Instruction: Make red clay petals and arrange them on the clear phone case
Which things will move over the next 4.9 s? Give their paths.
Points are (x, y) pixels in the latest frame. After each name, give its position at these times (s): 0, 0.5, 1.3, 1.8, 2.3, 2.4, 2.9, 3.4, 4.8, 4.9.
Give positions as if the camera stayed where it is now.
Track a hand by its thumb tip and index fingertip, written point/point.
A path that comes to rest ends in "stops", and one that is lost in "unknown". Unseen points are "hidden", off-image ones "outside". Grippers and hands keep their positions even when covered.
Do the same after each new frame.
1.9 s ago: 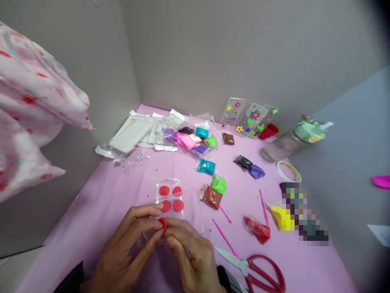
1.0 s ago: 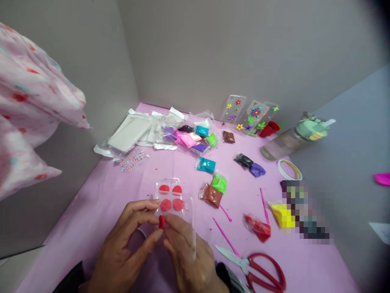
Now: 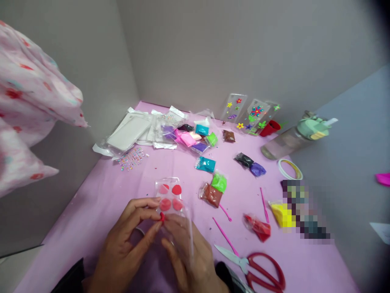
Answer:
empty clear phone case: (177, 228) (175, 221) (178, 230) (177, 229) (181, 213) (177, 205) (171, 220) (177, 221) (176, 218) (176, 218)
red clay petal: (163, 217) (162, 224) (163, 218) (163, 218) (163, 215) (170, 209) (165, 228) (170, 215) (171, 213) (171, 212)
left hand: (157, 221)/(161, 222) (162, 228)/(167, 222) (156, 223)/(160, 220) (157, 222)/(161, 220) (149, 219)/(140, 202) (138, 216)/(124, 198) (153, 213)/(157, 205) (163, 217)/(170, 215) (163, 216)/(170, 213) (163, 216)/(171, 212)
right hand: (168, 243)/(164, 222) (184, 223)/(171, 229) (179, 250)/(168, 224) (180, 251)/(172, 226) (184, 232)/(180, 212) (187, 225)/(184, 208) (193, 230)/(182, 211) (178, 222)/(175, 214) (179, 222)/(175, 209) (179, 223)/(175, 209)

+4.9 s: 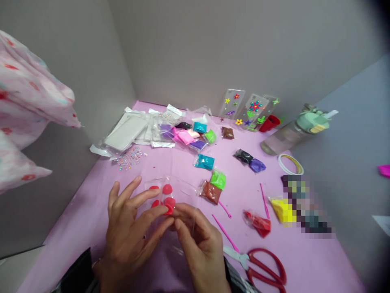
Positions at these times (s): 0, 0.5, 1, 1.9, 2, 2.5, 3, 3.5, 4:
empty clear phone case: (173, 216) (176, 222) (179, 245) stops
red clay petal: (168, 210) (152, 205) (157, 212) (182, 207) stops
left hand: (161, 214)/(168, 210) (147, 202)/(149, 204) (157, 201)/(156, 194) (182, 207)/(178, 211) (181, 205)/(179, 208) (181, 205)/(179, 212) (181, 204)/(180, 212) (180, 205)/(180, 210) (178, 202)/(180, 207)
right hand: (176, 220)/(172, 207) (181, 213)/(179, 203) (205, 239)/(200, 217) (177, 214)/(180, 210) (180, 211)/(180, 212) (175, 218)/(177, 215) (176, 215)/(181, 212) (179, 212)/(185, 216) (185, 205)/(184, 213)

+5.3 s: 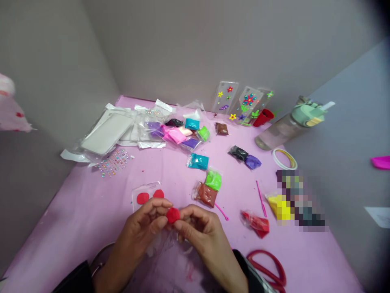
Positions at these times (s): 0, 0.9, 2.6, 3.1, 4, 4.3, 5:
red clay petal: (173, 216) (160, 212) (132, 191) stops
red clay packet: (256, 224) (256, 224) (262, 236) hidden hidden hidden hidden
left hand: (170, 215)/(171, 212) (153, 212)/(151, 213) (150, 273)/(160, 261) outside outside outside outside
right hand: (171, 220)/(173, 224) (172, 225)/(172, 221) (252, 233)/(248, 216) outside outside outside outside

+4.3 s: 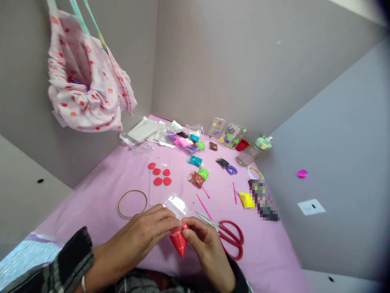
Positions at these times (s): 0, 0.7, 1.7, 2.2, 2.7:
red clay packet: (180, 239) (183, 241) (221, 199) stops
left hand: (171, 230)/(183, 235) (173, 231)/(176, 240) (167, 213)/(172, 213) (189, 213)/(193, 204) (208, 217)/(209, 192)
right hand: (182, 228)/(176, 228) (181, 226)/(177, 228) (225, 196)/(224, 190) (153, 224)/(158, 188) (127, 262)/(134, 212)

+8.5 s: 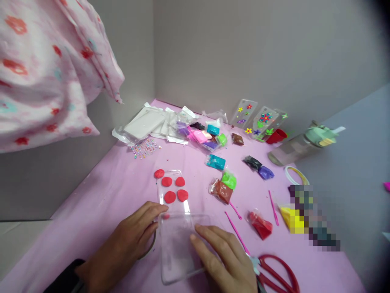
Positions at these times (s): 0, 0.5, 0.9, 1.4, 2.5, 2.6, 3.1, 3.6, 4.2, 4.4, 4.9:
empty clear phone case: (186, 247) (189, 245) (182, 237) (182, 232) (181, 231) (182, 233) (182, 230) (182, 230) (181, 232) (182, 225) (180, 211)
left hand: (158, 220)/(171, 215) (167, 220)/(178, 219) (145, 226)/(161, 216) (173, 268)/(177, 230) (168, 265)/(173, 233) (168, 268)/(173, 235) (174, 263)/(176, 230) (166, 259)/(172, 231) (160, 253)/(168, 226) (140, 245)/(144, 224) (155, 252)/(167, 244)
right hand: (210, 264)/(194, 239) (207, 274)/(194, 238) (205, 263)/(184, 236) (193, 250)/(178, 232) (184, 248)/(175, 232) (184, 248)/(175, 232) (183, 248)/(175, 230) (184, 249)/(174, 231) (183, 247)/(174, 234) (187, 240)/(177, 234) (206, 224)/(197, 216)

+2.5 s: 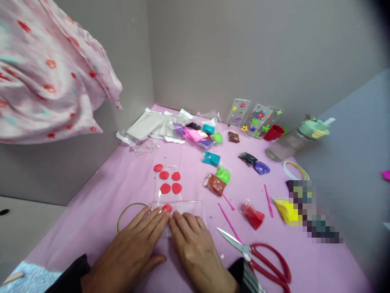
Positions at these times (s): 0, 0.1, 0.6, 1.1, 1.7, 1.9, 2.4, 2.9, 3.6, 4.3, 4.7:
empty clear phone case: (177, 220) (177, 221) (178, 219) (178, 219) (176, 220) (178, 214) (174, 201) (183, 251) (182, 261) stops
left hand: (164, 248)/(169, 221) (163, 248)/(168, 221) (169, 246)/(171, 218) (163, 243)/(168, 219) (156, 236)/(164, 213) (136, 222)/(141, 206) (151, 234)/(162, 229) (166, 210)/(172, 209) (167, 210)/(170, 210) (169, 210)/(170, 214) (167, 208)/(167, 210)
right hand: (177, 232)/(169, 218) (177, 232)/(170, 218) (177, 232)/(170, 216) (177, 232)/(169, 218) (177, 232)/(168, 220) (180, 225)/(171, 220) (195, 209)/(187, 203) (193, 276)/(186, 250) (181, 228)/(177, 217) stops

